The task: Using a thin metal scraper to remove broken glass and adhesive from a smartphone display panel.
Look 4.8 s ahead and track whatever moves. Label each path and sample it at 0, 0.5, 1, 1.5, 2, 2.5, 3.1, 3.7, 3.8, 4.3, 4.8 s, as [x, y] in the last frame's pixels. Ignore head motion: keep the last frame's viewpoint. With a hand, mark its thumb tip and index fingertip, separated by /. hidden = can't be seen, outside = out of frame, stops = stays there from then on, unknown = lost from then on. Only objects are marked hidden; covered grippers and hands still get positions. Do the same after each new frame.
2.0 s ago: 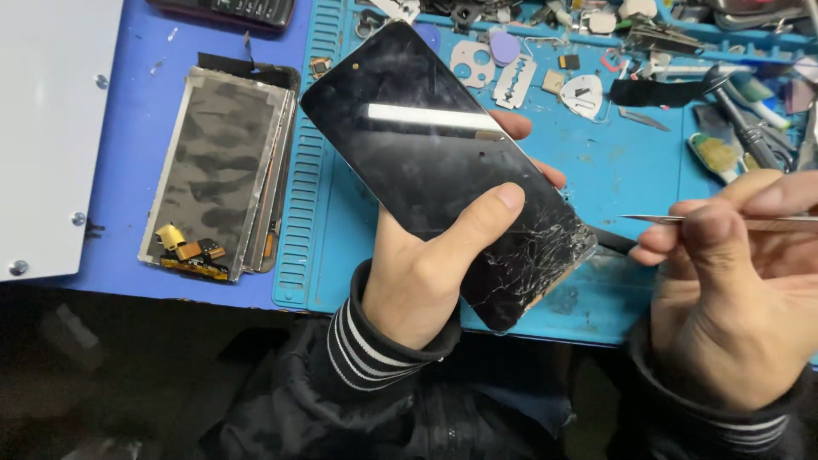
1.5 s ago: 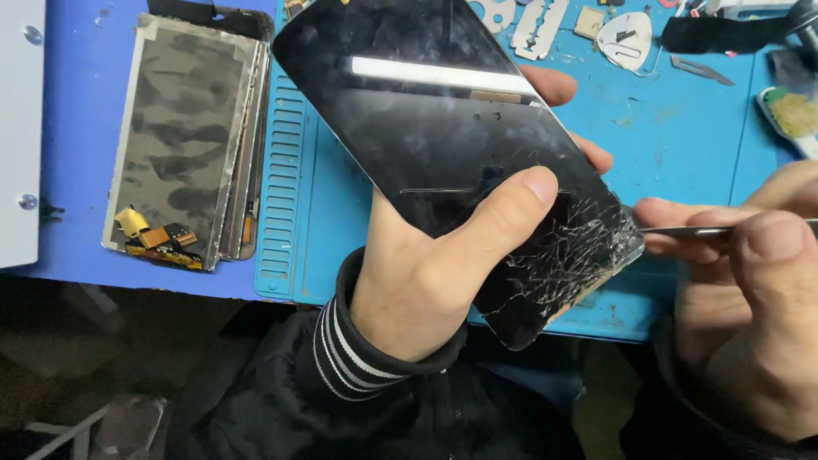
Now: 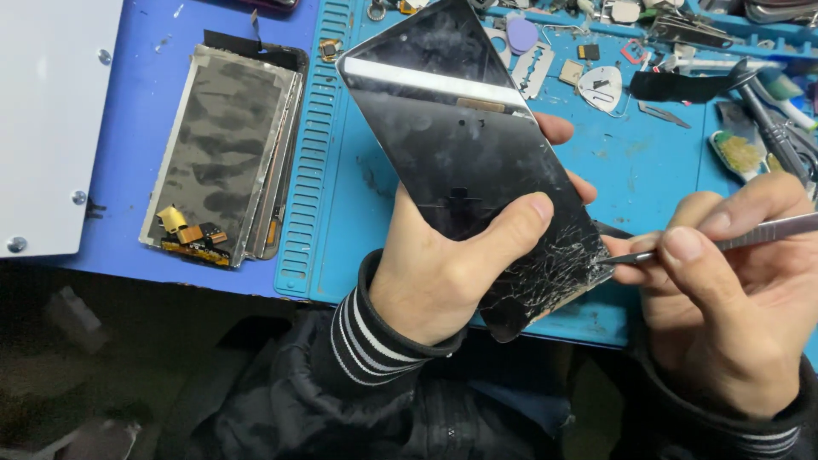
cracked black smartphone display panel: [473, 166] [471, 166] [472, 165] [464, 160] [456, 148] [459, 157] stops
right hand: [684, 239]/[721, 220] [690, 234]/[728, 207] [697, 229]/[734, 204] [709, 232]/[729, 204] [697, 232]/[723, 197] [717, 224]/[735, 197] [706, 222]/[726, 200] [705, 242]/[732, 208] [719, 235]/[743, 204] [702, 232]/[733, 206] [708, 234]/[739, 203]

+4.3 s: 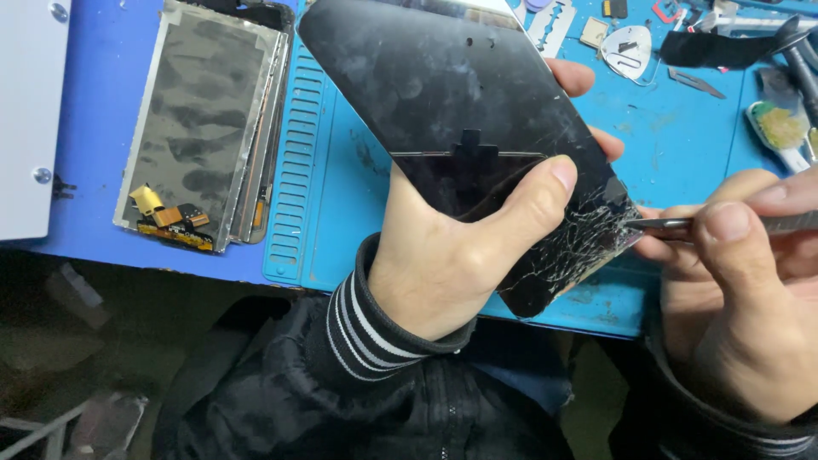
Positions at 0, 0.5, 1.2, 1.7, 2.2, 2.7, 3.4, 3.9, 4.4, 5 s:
cracked black smartphone display panel: [473, 134] [477, 135] [476, 133] [502, 139] [512, 131] [507, 138] [471, 135] [480, 141] [473, 143] [508, 119]
thin metal scraper: [790, 225] [793, 226] [750, 262] [718, 289] [692, 298] [751, 262] [713, 236] [720, 226] outside outside
left hand: [565, 183]/[556, 83] [568, 182]/[562, 85] [564, 180]/[561, 84] [586, 167]/[599, 58] [594, 173]/[612, 64] [584, 158]/[589, 54] [561, 131]/[528, 34] [569, 144]/[532, 38] [554, 143]/[534, 44] [600, 146]/[601, 47]
right hand: [736, 220]/[773, 191] [743, 222]/[779, 188] [789, 241]/[792, 169] [656, 263]/[650, 209] [673, 237]/[683, 203] [681, 214]/[713, 196] [654, 211]/[670, 167] [679, 223]/[692, 175] outside outside

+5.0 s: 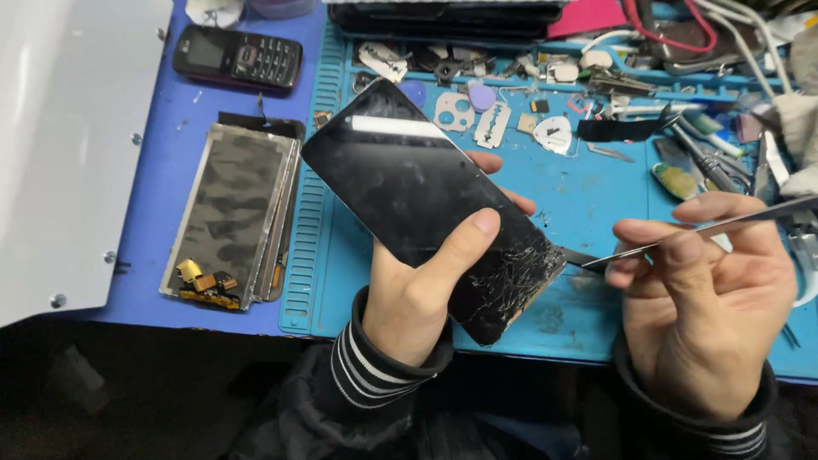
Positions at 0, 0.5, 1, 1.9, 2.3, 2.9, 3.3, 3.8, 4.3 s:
cracked black smartphone display panel: [433, 212] [430, 223] [418, 218] [405, 208] [411, 208] [415, 212] [414, 218] [414, 219] [403, 211]
thin metal scraper: [709, 230] [690, 259] [683, 272] [681, 276] [676, 270] [664, 270] [664, 272] [660, 270] [668, 289]
left hand: [489, 226]/[488, 162] [476, 242]/[474, 180] [473, 242]/[462, 178] [479, 239]/[467, 177] [479, 240]/[469, 179] [489, 240]/[479, 183] [480, 243]/[463, 183] [479, 244]/[469, 191] [467, 224]/[444, 171]
right hand: [686, 240]/[694, 210] [672, 253]/[685, 228] [681, 257]/[649, 261] [675, 272]/[631, 268] [677, 260]/[648, 259] [647, 251]/[617, 264] [639, 269]/[648, 249] [633, 266]/[645, 239] [653, 288]/[656, 263]

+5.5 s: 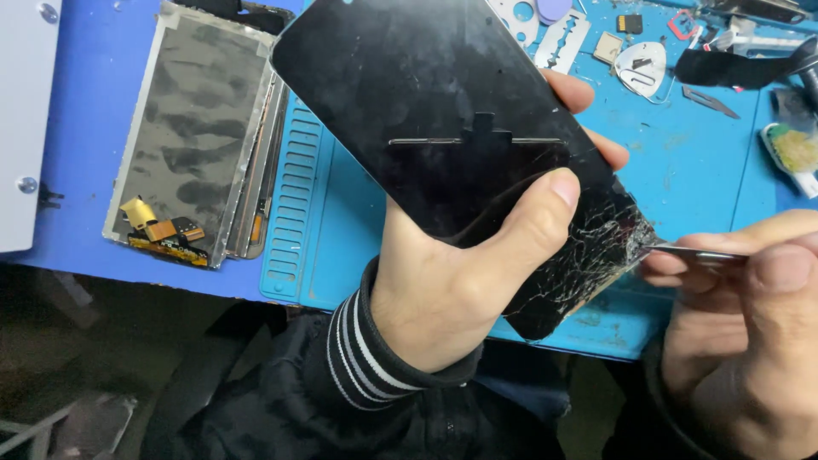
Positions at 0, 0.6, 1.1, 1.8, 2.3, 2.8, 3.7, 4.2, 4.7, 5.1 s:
cracked black smartphone display panel: [465, 148] [463, 152] [468, 153] [491, 144] [506, 154] [514, 175] [427, 161] [447, 163] [450, 166] [455, 163]
thin metal scraper: [800, 264] [797, 265] [807, 266] [779, 384] [738, 359] [727, 363] [707, 306] [684, 298] [711, 304] outside
left hand: [567, 200]/[563, 99] [560, 202]/[558, 103] [565, 201]/[561, 100] [585, 198]/[593, 98] [600, 198]/[625, 98] [598, 214]/[617, 114] [513, 151]/[485, 51] [536, 158]/[509, 62] [542, 162]/[511, 64] [547, 166]/[518, 68]
right hand: [802, 254]/[728, 244] [765, 260]/[785, 230] [792, 263]/[789, 232] [680, 268]/[709, 226] [654, 267]/[674, 241] [674, 295]/[704, 259] [653, 251]/[674, 237] [641, 253]/[651, 233] [653, 280]/[662, 236] outside/[776, 213]

